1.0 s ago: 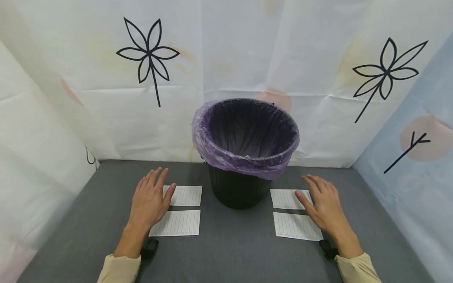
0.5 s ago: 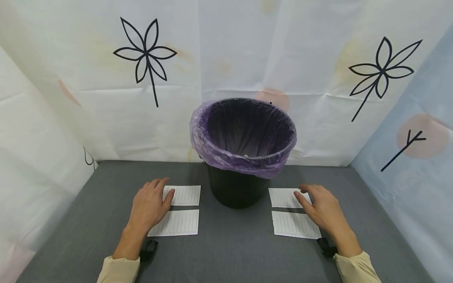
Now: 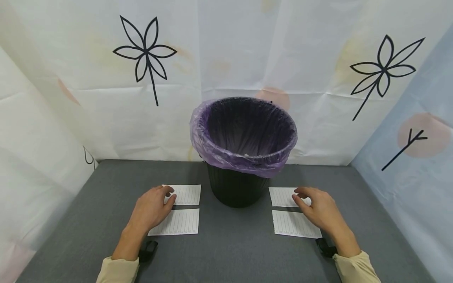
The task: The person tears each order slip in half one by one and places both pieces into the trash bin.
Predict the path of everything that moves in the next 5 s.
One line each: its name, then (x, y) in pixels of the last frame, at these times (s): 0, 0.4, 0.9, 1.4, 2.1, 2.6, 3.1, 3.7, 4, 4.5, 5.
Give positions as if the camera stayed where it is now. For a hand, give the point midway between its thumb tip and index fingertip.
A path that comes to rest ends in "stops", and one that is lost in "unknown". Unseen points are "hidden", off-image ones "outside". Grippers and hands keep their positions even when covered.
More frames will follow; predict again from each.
white lined order slip: (176, 222) (176, 222) (176, 222) (176, 222) (176, 222) (175, 222) (176, 221) (177, 222) (178, 226) (179, 229) (184, 229)
left hand: (171, 196) (176, 200) (178, 200) (168, 204) (158, 215) (158, 221) (159, 224) (167, 220) (170, 219) (178, 221) (183, 219)
right hand: (294, 195) (287, 199) (269, 207) (237, 220) (189, 226) (186, 223) (189, 221) (190, 222) (190, 224) (190, 226) (188, 219)

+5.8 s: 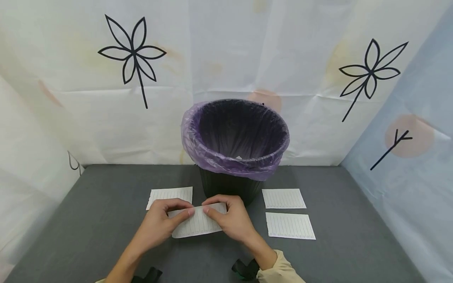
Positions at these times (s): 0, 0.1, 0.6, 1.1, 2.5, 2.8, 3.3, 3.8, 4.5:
white lined order slip: (197, 222) (203, 220) (224, 215) (228, 215) (231, 219) (230, 220) (228, 225) (226, 225) (223, 219)
left hand: (194, 212) (198, 211) (220, 206) (225, 206) (229, 208) (229, 209) (226, 209) (226, 209) (221, 204)
right hand: (201, 209) (205, 209) (228, 204) (231, 205) (231, 209) (230, 209) (229, 211) (227, 210) (232, 204)

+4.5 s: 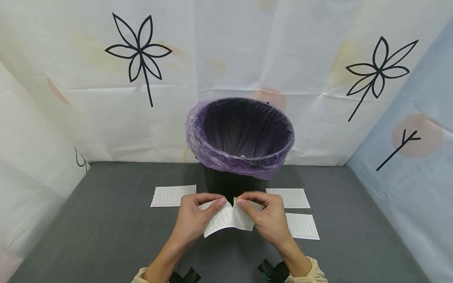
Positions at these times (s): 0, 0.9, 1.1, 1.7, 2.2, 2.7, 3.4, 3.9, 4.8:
white lined order slip: (227, 217) (210, 206) (207, 201) (183, 158) (189, 124) (218, 111) (231, 117) (230, 123) hidden
white lined half slip: hidden (254, 211) (259, 209) (294, 172) (289, 135) (270, 118) (263, 119) (260, 127) hidden
left hand: (225, 202) (206, 187) (202, 183) (177, 136) (190, 98) (224, 87) (238, 100) (240, 106) (235, 109)
right hand: (236, 202) (252, 197) (260, 195) (298, 156) (284, 116) (259, 98) (254, 102) (252, 110) (251, 115)

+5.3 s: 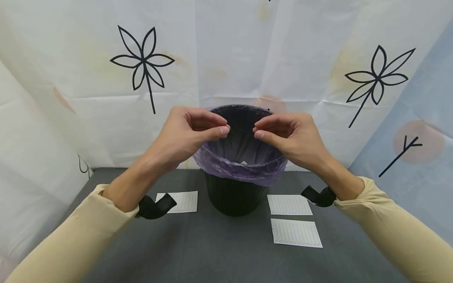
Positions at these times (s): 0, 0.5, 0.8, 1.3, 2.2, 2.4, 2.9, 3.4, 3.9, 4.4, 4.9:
left hand: (227, 128) (222, 163) (222, 187) (216, 203) (177, 195) (164, 192) (158, 192) (164, 198) stops
right hand: (255, 132) (252, 165) (257, 183) (246, 206) (226, 209) (222, 211) (201, 215) (181, 206) (179, 194) (182, 194) (183, 199)

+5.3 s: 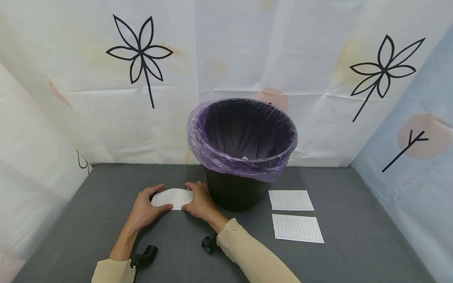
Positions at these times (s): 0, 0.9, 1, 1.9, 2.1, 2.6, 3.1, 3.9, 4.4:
white lined order slip: (173, 198) (176, 209) (177, 209) (177, 213) (179, 213) (184, 216) (202, 222) (236, 231) (238, 233)
left hand: (165, 196) (168, 199) (169, 199) (173, 203) (175, 203) (182, 206) (200, 211) (233, 222) (235, 223)
right hand: (182, 197) (182, 200) (181, 200) (179, 202) (179, 202) (184, 207) (203, 211) (235, 221) (238, 222)

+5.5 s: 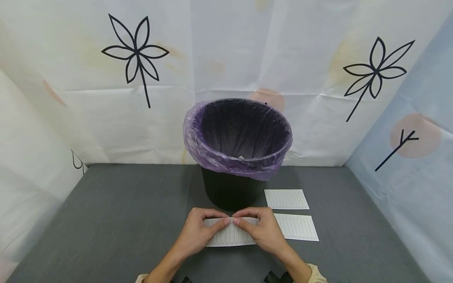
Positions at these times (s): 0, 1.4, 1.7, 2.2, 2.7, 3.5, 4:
white lined order slip: (231, 233) (229, 237) (228, 237) (228, 237) (227, 236) (226, 230) (213, 223)
left hand: (230, 222) (227, 223) (228, 223) (228, 222) (228, 221) (223, 216) (212, 206)
right hand: (231, 220) (229, 223) (229, 223) (229, 223) (229, 222) (232, 218) (239, 212)

